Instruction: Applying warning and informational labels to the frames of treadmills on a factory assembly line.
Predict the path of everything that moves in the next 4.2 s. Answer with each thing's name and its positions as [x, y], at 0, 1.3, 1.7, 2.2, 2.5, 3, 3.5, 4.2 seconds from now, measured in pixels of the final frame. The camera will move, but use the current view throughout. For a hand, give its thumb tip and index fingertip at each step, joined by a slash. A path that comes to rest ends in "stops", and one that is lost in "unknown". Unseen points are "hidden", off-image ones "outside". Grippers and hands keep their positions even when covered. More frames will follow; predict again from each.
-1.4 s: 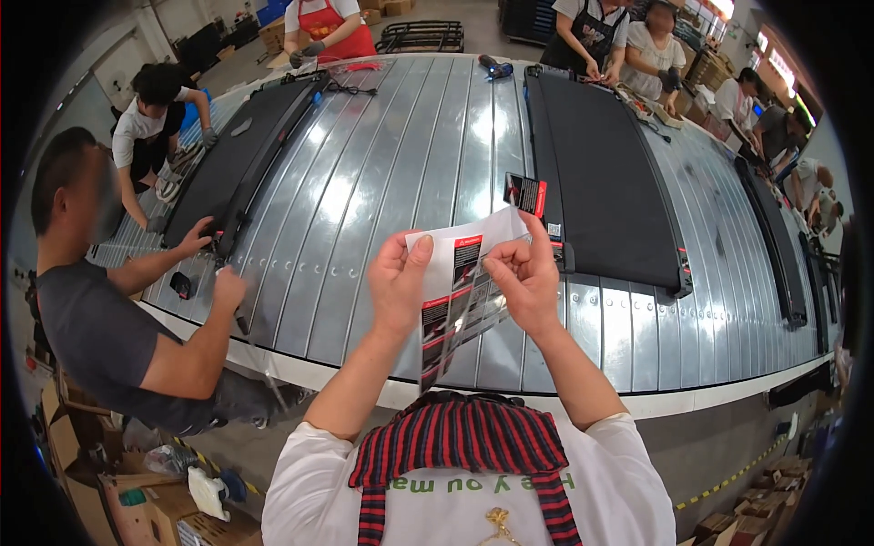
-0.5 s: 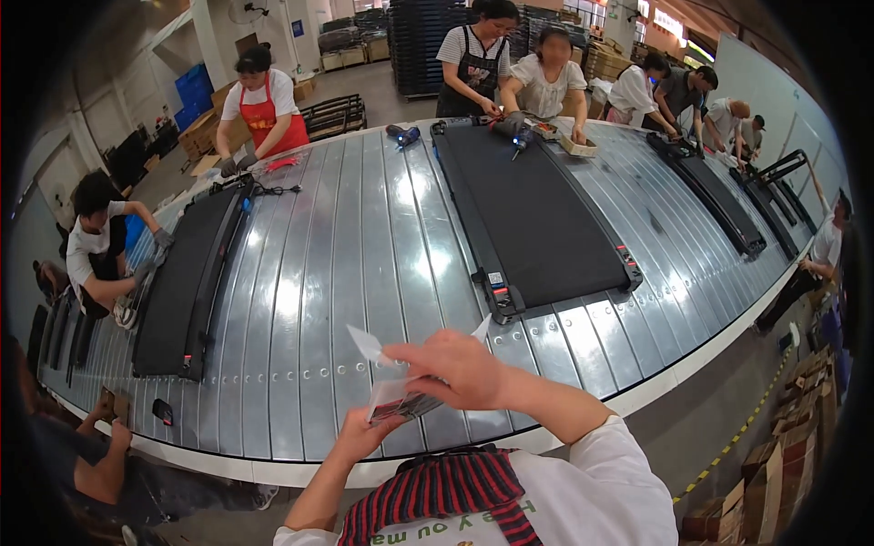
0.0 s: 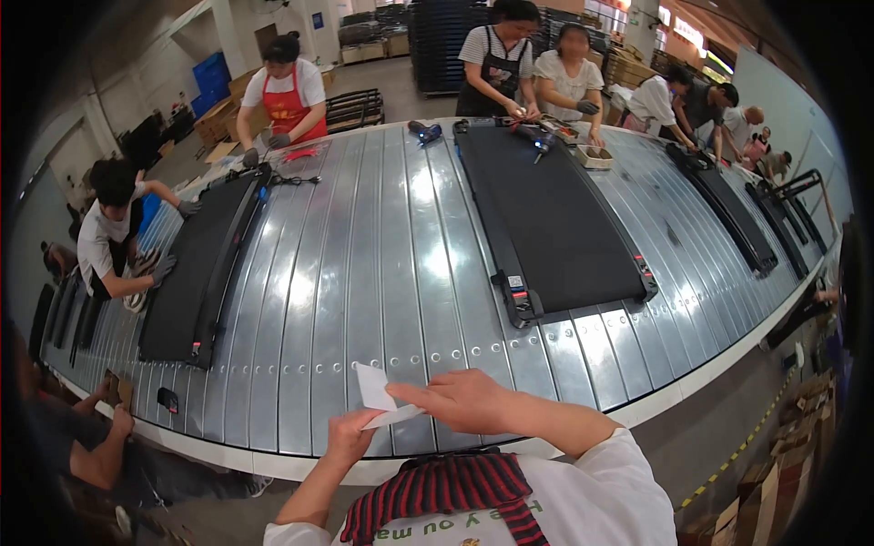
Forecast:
sheets of warning and QR code stickers: [396, 415] [397, 482] [322, 524] [261, 545] [241, 530] [211, 483] [206, 434] [200, 393]
red and black warning label: [373, 385] [414, 385] [317, 451] [231, 489] [218, 470] [210, 419] [223, 379] [218, 338]
left hand: [377, 421]/[382, 411] [356, 504]/[356, 492] [297, 542]/[293, 533] outside outside/[221, 539] [194, 497]/[192, 483] [194, 428]/[197, 428] [190, 390]/[191, 389]
right hand: [432, 409]/[392, 389] [432, 397]/[427, 389] [333, 459]/[332, 454] [241, 496]/[242, 491] [226, 476]/[228, 472] [216, 424]/[218, 422] [227, 389]/[230, 389] [220, 337]/[223, 340]

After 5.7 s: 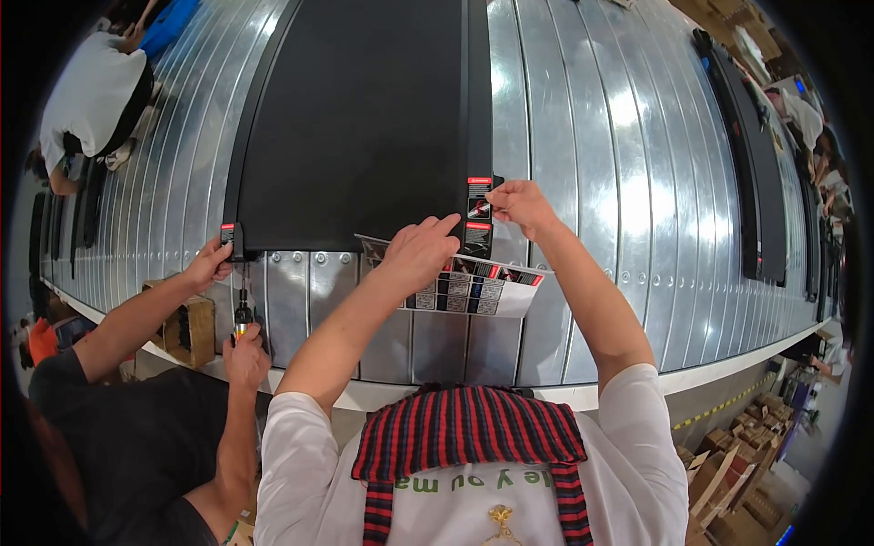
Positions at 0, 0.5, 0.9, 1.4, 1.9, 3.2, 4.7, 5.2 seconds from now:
sheets of warning and QR code stickers: [457, 284] [457, 282] [454, 284] [455, 280] [436, 288] [541, 368] [331, 361] [255, 318]
red and black warning label: [479, 198] [480, 197] [480, 198] [477, 193] [481, 201] hidden [513, 198] [513, 198]
blue and white QR code label: hidden hidden hidden hidden hidden hidden [418, 346] [231, 390]
left hand: [442, 260]/[443, 257] [446, 258]/[446, 252] [446, 253]/[450, 251] [440, 256]/[443, 250] [433, 264]/[437, 253] [505, 362]/[523, 324] [332, 392]/[332, 358] [260, 342]/[281, 327]
right hand: [487, 194]/[489, 199] [489, 195]/[492, 199] [488, 196]/[491, 200] [488, 196]/[510, 187] [463, 178]/[486, 195] [595, 406]/[590, 390] [424, 350]/[419, 346] [261, 403]/[249, 397]

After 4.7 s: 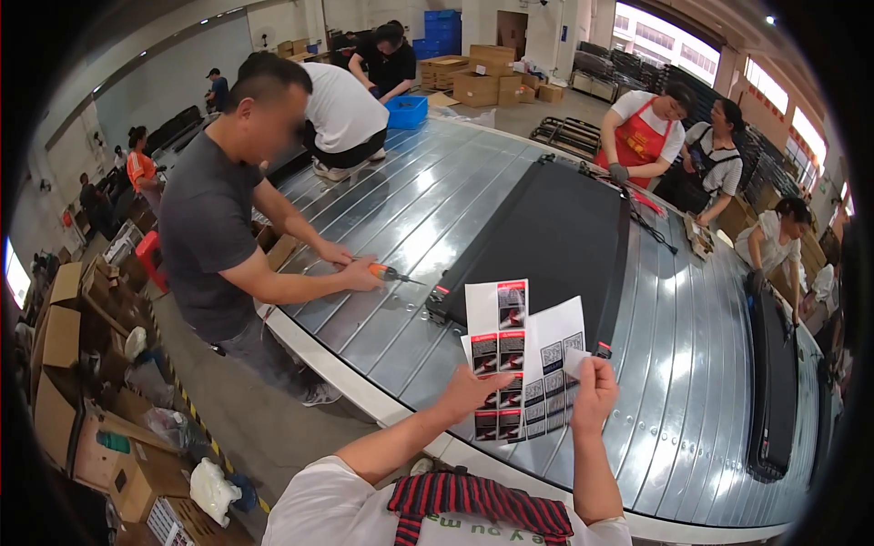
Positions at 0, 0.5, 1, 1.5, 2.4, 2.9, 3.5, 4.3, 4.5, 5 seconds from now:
sheets of warning and QR code stickers: [523, 362] [482, 326] [481, 332] [478, 348] [439, 346] [410, 345] [404, 339] [435, 327] stops
blue and white QR code label: [576, 363] [459, 340] [475, 350] [482, 323] [492, 272] [427, 292] [490, 310] [473, 301] stops
left hand: [513, 378]/[516, 366] [484, 335]/[486, 343] [479, 343]/[481, 335] [464, 360]/[465, 347] [409, 372]/[411, 366] [395, 359]/[402, 358] [399, 329]/[406, 329] [437, 314]/[440, 315] stops
right hand: [580, 363]/[575, 365] [479, 356]/[480, 345] [489, 359]/[488, 355] [520, 339]/[522, 310] [480, 333]/[499, 275] [434, 339]/[433, 300] [495, 310]/[497, 314] [479, 299]/[481, 303] stops

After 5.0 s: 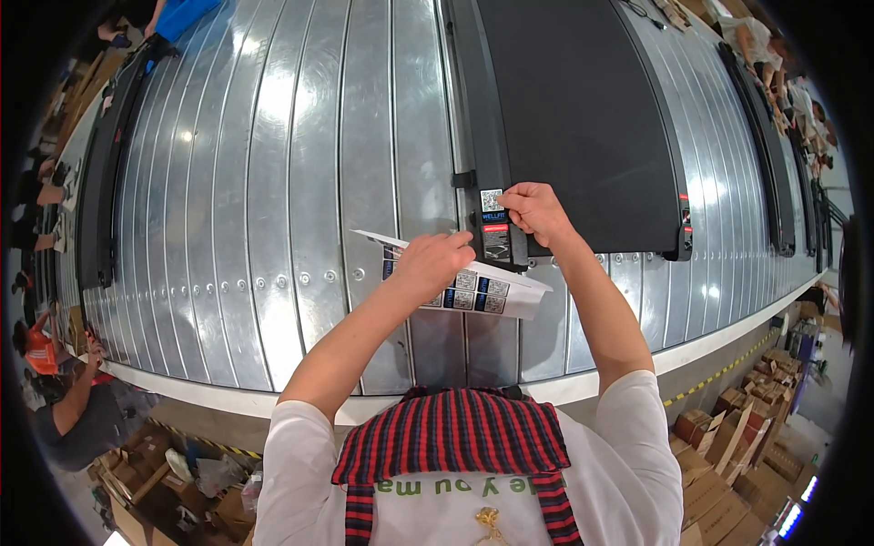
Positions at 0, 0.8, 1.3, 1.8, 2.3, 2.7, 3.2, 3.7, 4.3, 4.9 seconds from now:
sheets of warning and QR code stickers: [467, 285] [470, 283] [469, 284] [467, 282] [445, 297] [403, 389] [383, 441] [327, 384] [378, 394] [380, 389]
left hand: [453, 261]/[461, 259] [467, 253]/[468, 251] [463, 261]/[468, 256] [465, 256]/[465, 255] [433, 278]/[434, 276] [366, 380]/[373, 377] [355, 443]/[364, 437] [304, 407]/[298, 381] [356, 419]/[351, 398] [370, 416]/[374, 389]
right hand: [499, 196]/[503, 203] [498, 197]/[502, 203] [499, 199]/[501, 205] [499, 200]/[501, 203] [484, 226]/[480, 210] [480, 224]/[483, 205] [439, 306]/[445, 281] [415, 412]/[404, 402] [460, 407]/[447, 400] [394, 402]/[382, 386]

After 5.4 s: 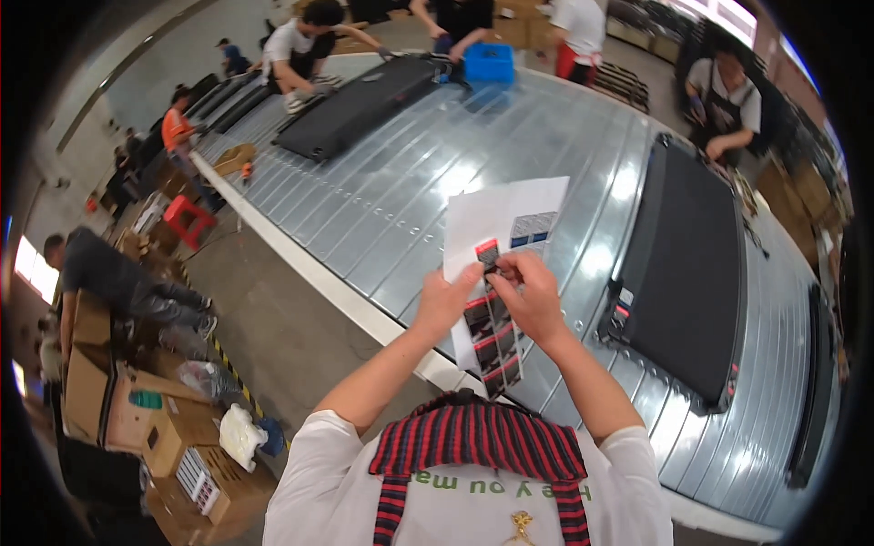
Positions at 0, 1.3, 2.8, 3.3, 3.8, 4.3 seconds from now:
sheets of warning and QR code stickers: [494, 266] [455, 272] [454, 236] [450, 239] [428, 261] [420, 275]
red and black warning label: [488, 254] [466, 250] [422, 253] [519, 184] [472, 214] [422, 232]
left hand: [478, 267]/[479, 269] [462, 253]/[467, 261] [448, 247]/[449, 240] [413, 258]/[421, 251] [396, 241]/[402, 234] [422, 281]/[427, 273]
right hand: [494, 278]/[503, 264] [472, 273]/[476, 262] [445, 250]/[438, 241] [502, 242]/[518, 209] [470, 266]/[478, 222] [428, 289]/[431, 242]

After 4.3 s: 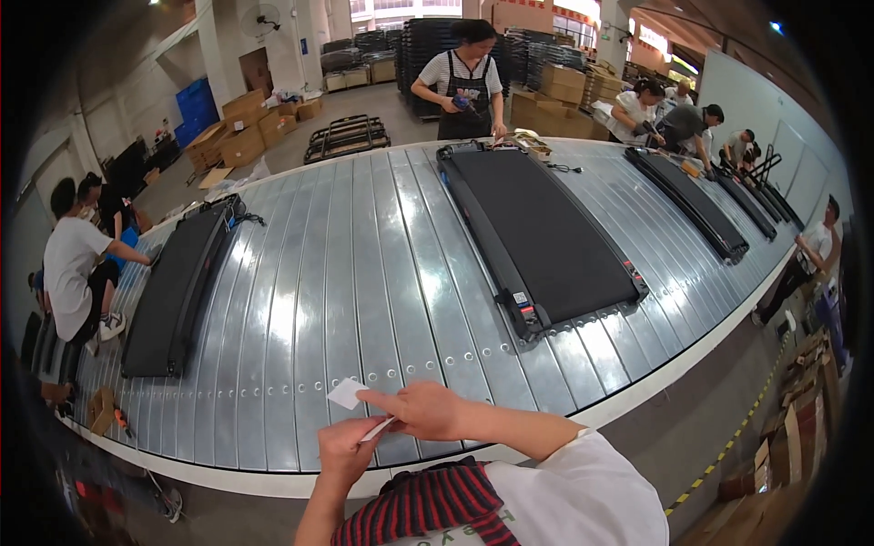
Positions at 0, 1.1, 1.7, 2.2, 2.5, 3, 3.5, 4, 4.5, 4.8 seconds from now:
sheets of warning and QR code stickers: [378, 427] [442, 443] [329, 509] outside [250, 536] [223, 498] [213, 471] [178, 460] [215, 475] [216, 487]
red and black warning label: [347, 393] [423, 419] [310, 491] [234, 533] [229, 522] [208, 477] [206, 446] [173, 434] [206, 448] [206, 462]
left hand: [383, 430]/[382, 421] [424, 452]/[429, 439] [330, 515]/[334, 502] outside/[261, 544] [252, 542]/[251, 534] [222, 503]/[225, 497] [204, 476]/[210, 469] [174, 469]/[176, 463] [209, 481]/[214, 479] [210, 493]/[215, 489]
right hand: [395, 432]/[363, 395] [464, 439]/[438, 419] [355, 507]/[321, 489] outside/[239, 534] [260, 537]/[236, 523] [232, 498]/[215, 480] [225, 470]/[208, 448] [192, 458]/[176, 438] [228, 471]/[211, 450] [230, 484]/[210, 462]

